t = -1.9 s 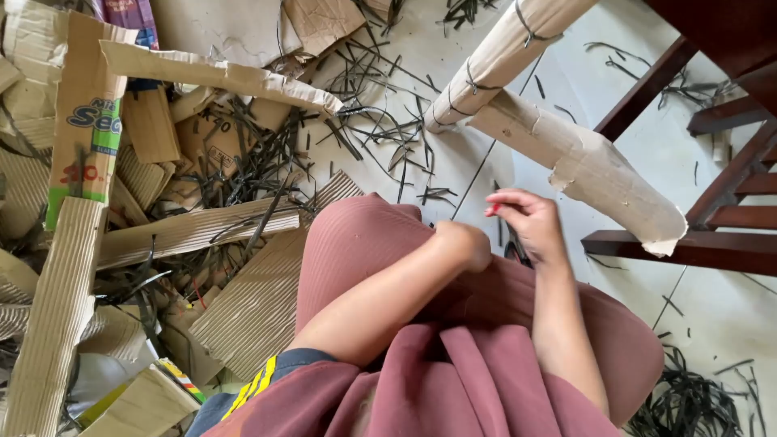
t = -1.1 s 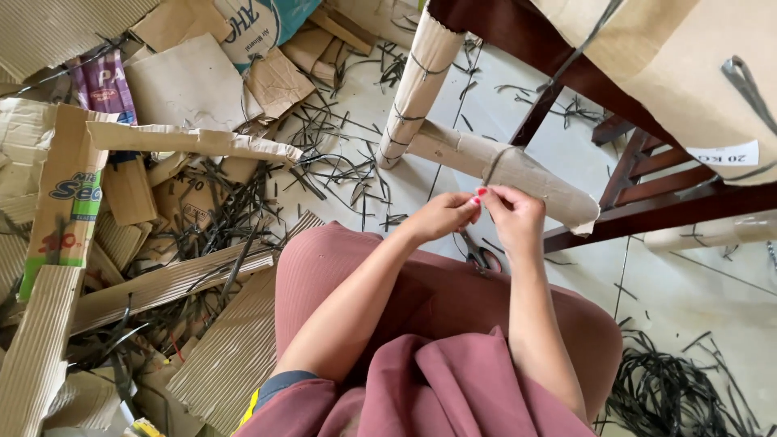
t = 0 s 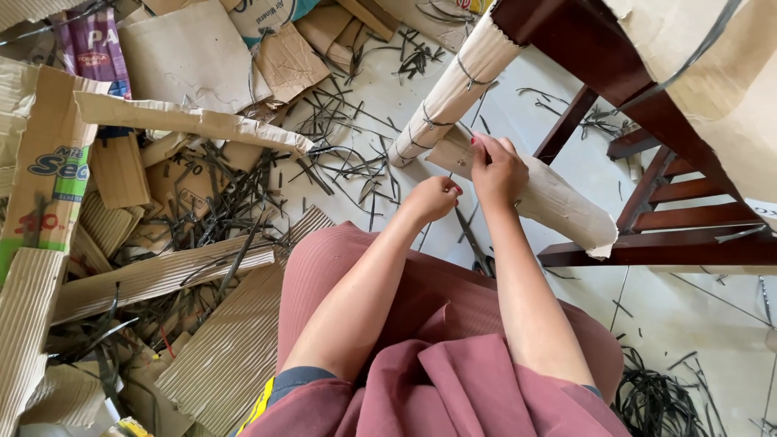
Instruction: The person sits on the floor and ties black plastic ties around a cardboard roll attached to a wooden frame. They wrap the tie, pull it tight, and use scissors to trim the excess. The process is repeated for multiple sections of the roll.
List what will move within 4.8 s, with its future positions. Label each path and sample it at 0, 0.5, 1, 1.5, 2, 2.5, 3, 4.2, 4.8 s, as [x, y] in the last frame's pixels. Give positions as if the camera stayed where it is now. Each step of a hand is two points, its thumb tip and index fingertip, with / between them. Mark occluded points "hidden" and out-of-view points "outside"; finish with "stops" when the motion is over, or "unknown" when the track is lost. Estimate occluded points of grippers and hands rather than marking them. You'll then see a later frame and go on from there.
black plastic tie: [464, 152] [473, 159] [459, 171] [463, 173] [463, 164] [460, 161] [457, 164] [457, 148] [462, 151]
left hand: [457, 190]/[458, 192] [459, 191]/[463, 190] [446, 198]/[433, 174] [459, 192]/[460, 188] [454, 183]/[451, 183] [436, 177]/[436, 178] [427, 193]/[424, 187] [461, 156]/[476, 140] [456, 162]/[457, 126]
right hand: [474, 140]/[476, 134] [470, 154]/[477, 137] [462, 169]/[471, 147] [457, 164]/[471, 154] [460, 170]/[468, 156] [469, 170]/[464, 158] [466, 153]/[457, 148] [463, 164]/[459, 165] [473, 137]/[479, 139]

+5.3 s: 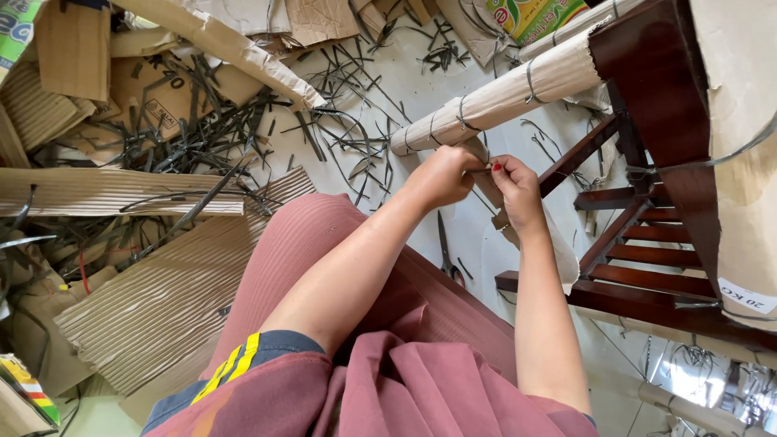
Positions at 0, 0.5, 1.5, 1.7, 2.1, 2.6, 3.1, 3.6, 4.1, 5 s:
black plastic tie: [481, 169] [482, 163] [500, 152] [501, 154] [496, 154] [502, 159] [496, 157] stops
left hand: [477, 174]/[480, 176] [468, 172]/[463, 183] [493, 169]/[494, 174] [484, 161]/[503, 155] [493, 166]/[501, 151] [495, 156]/[507, 134] [493, 151]/[510, 131] [488, 162]/[510, 123] [491, 157]/[507, 130] [493, 163]/[485, 164]
right hand: [495, 165]/[487, 169] [493, 162]/[490, 164] [514, 142]/[514, 146] [512, 158]/[517, 165] [507, 152]/[510, 158] [513, 157]/[520, 160] [494, 158]/[497, 161] [501, 156]/[498, 158] [496, 157]/[492, 158] [490, 164]/[491, 157]

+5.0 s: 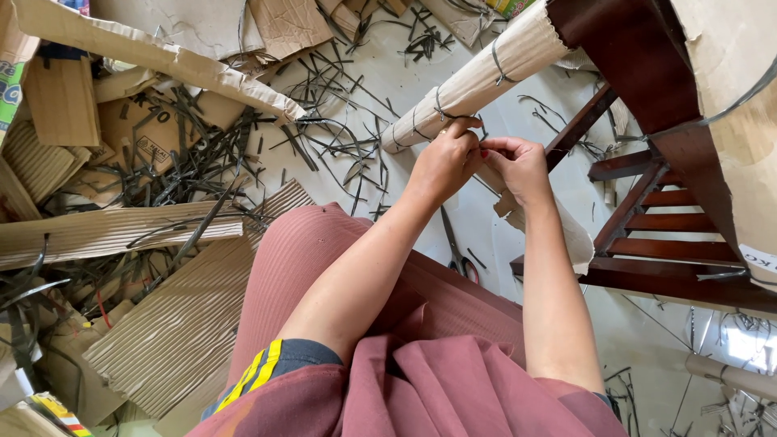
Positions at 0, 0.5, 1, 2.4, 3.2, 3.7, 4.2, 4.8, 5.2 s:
black and red scissors: [456, 254] [456, 254] [456, 254] [492, 253] [480, 217] [456, 242] [461, 237] [453, 246] [453, 246]
black plastic tie: [481, 140] [473, 140] [457, 150] [461, 142] [474, 148] stops
left hand: [478, 151]/[471, 153] [469, 160]/[463, 161] [468, 174]/[468, 175] [465, 146]/[470, 153] [474, 148]/[481, 166] [450, 152]/[461, 157] [443, 172]/[454, 174] [391, 120]/[403, 113] [351, 88]/[366, 76]
right hand: [478, 152]/[478, 144] [485, 138]/[484, 133] [464, 195]/[468, 195] [490, 276]/[487, 282] [510, 220]/[465, 239] [458, 252]/[470, 269] [430, 240]/[436, 241] [354, 195]/[359, 202] [341, 147]/[346, 139]

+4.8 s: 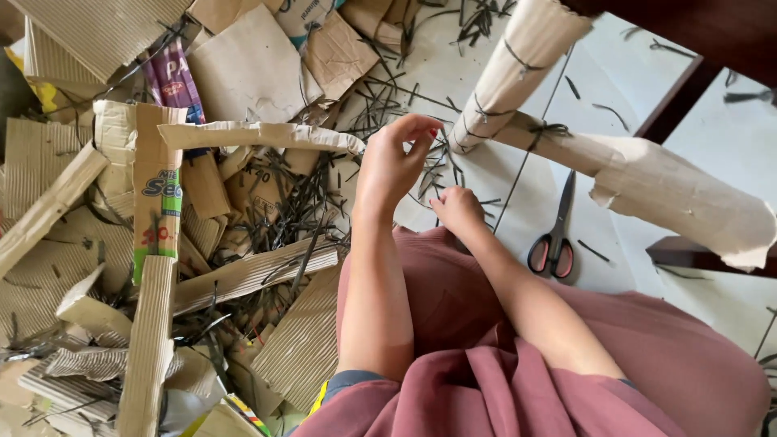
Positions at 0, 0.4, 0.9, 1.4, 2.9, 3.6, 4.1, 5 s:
black plastic tie: hidden hidden [391, 121] [421, 157] [614, 236] [632, 183] [626, 169] [608, 163]
loose cardboard roll: [656, 188] [656, 188] [656, 188] [656, 188] [656, 188] [656, 188] [656, 188] [646, 173]
left hand: [428, 136]/[440, 125] [378, 120]/[389, 104] [350, 102]/[355, 81] [417, 136]/[420, 148] [594, 234]/[596, 236] [626, 206]/[623, 198] [622, 190]/[620, 191] [604, 190]/[603, 202]
right hand: [431, 203]/[439, 208] [409, 160]/[412, 151] [381, 130]/[386, 115] [425, 148]/[423, 142] [600, 238]/[608, 237] [618, 206]/[616, 207] [639, 175]/[638, 162] [597, 155]/[615, 143]

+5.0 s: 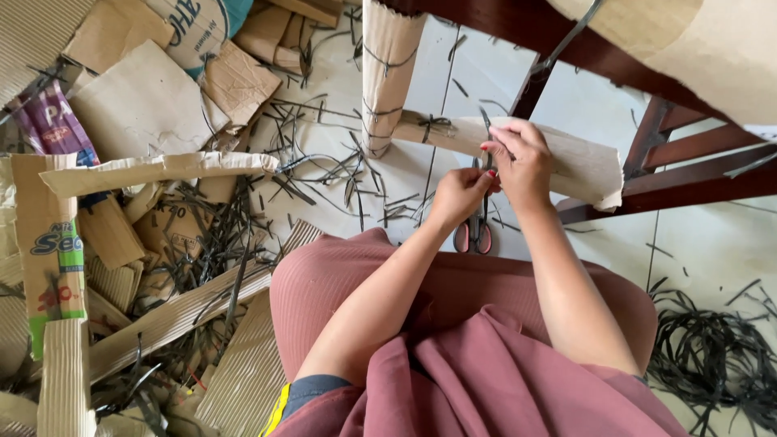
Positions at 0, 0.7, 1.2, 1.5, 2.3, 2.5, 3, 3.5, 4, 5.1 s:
black plastic tie: [489, 148] [484, 157] [481, 162] [477, 172] [482, 172] [478, 172] [485, 161] [479, 162] [476, 163] [494, 152]
loose cardboard roll: [524, 153] [522, 156] [527, 157] [519, 163] [496, 169] [497, 164] [513, 162] [502, 167] [508, 167] [515, 169]
left hand: [492, 172]/[496, 183] [473, 177]/[460, 164] [474, 185]/[477, 191] [461, 192]/[477, 192] [479, 183]/[457, 163] [477, 183]/[457, 165] [488, 170]/[492, 165] [473, 178]/[473, 185] [473, 178]/[469, 186] [466, 193]/[468, 193]
right hand: [478, 143]/[490, 130] [468, 162]/[474, 124] [471, 161]/[500, 147] [467, 160]/[471, 134] [458, 148]/[470, 133] [460, 147]/[470, 134] [467, 130]/[482, 135] [487, 149]/[476, 135] [470, 166]/[474, 148] [493, 160]/[492, 160]

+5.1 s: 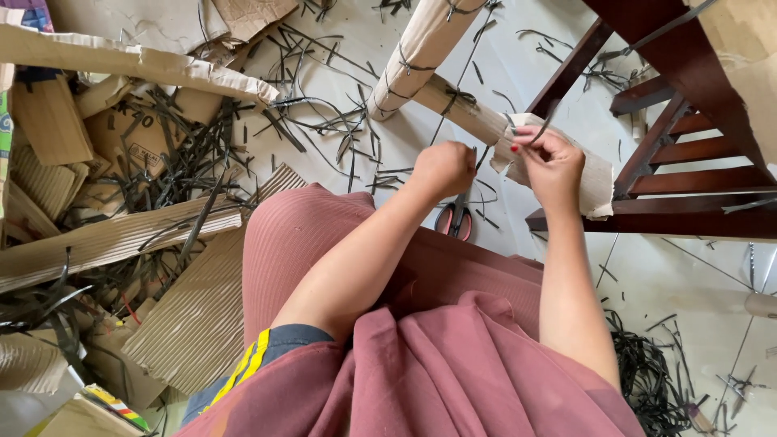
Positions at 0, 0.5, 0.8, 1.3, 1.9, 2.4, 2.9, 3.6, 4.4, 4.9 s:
black plastic tie: [510, 136] [501, 144] [499, 149] [527, 136] [511, 140] [515, 137] [517, 138] [521, 129] [516, 137] [518, 139]
left hand: [468, 172]/[469, 172] [485, 180]/[481, 183] [482, 193]/[477, 196] [516, 177]/[523, 177] [509, 130]/[512, 128] [512, 134]/[517, 127] [509, 139]/[515, 92] [504, 154]/[518, 87] [504, 141]/[520, 94] [499, 143]/[510, 147]
right hand: [511, 142]/[512, 141] [497, 142]/[499, 146] [500, 144]/[498, 147] [514, 132]/[516, 136] [500, 153]/[504, 157] [520, 155]/[512, 153] [521, 130]/[521, 138] [521, 134]/[532, 125] [521, 137]/[515, 138] [516, 140]/[509, 144]

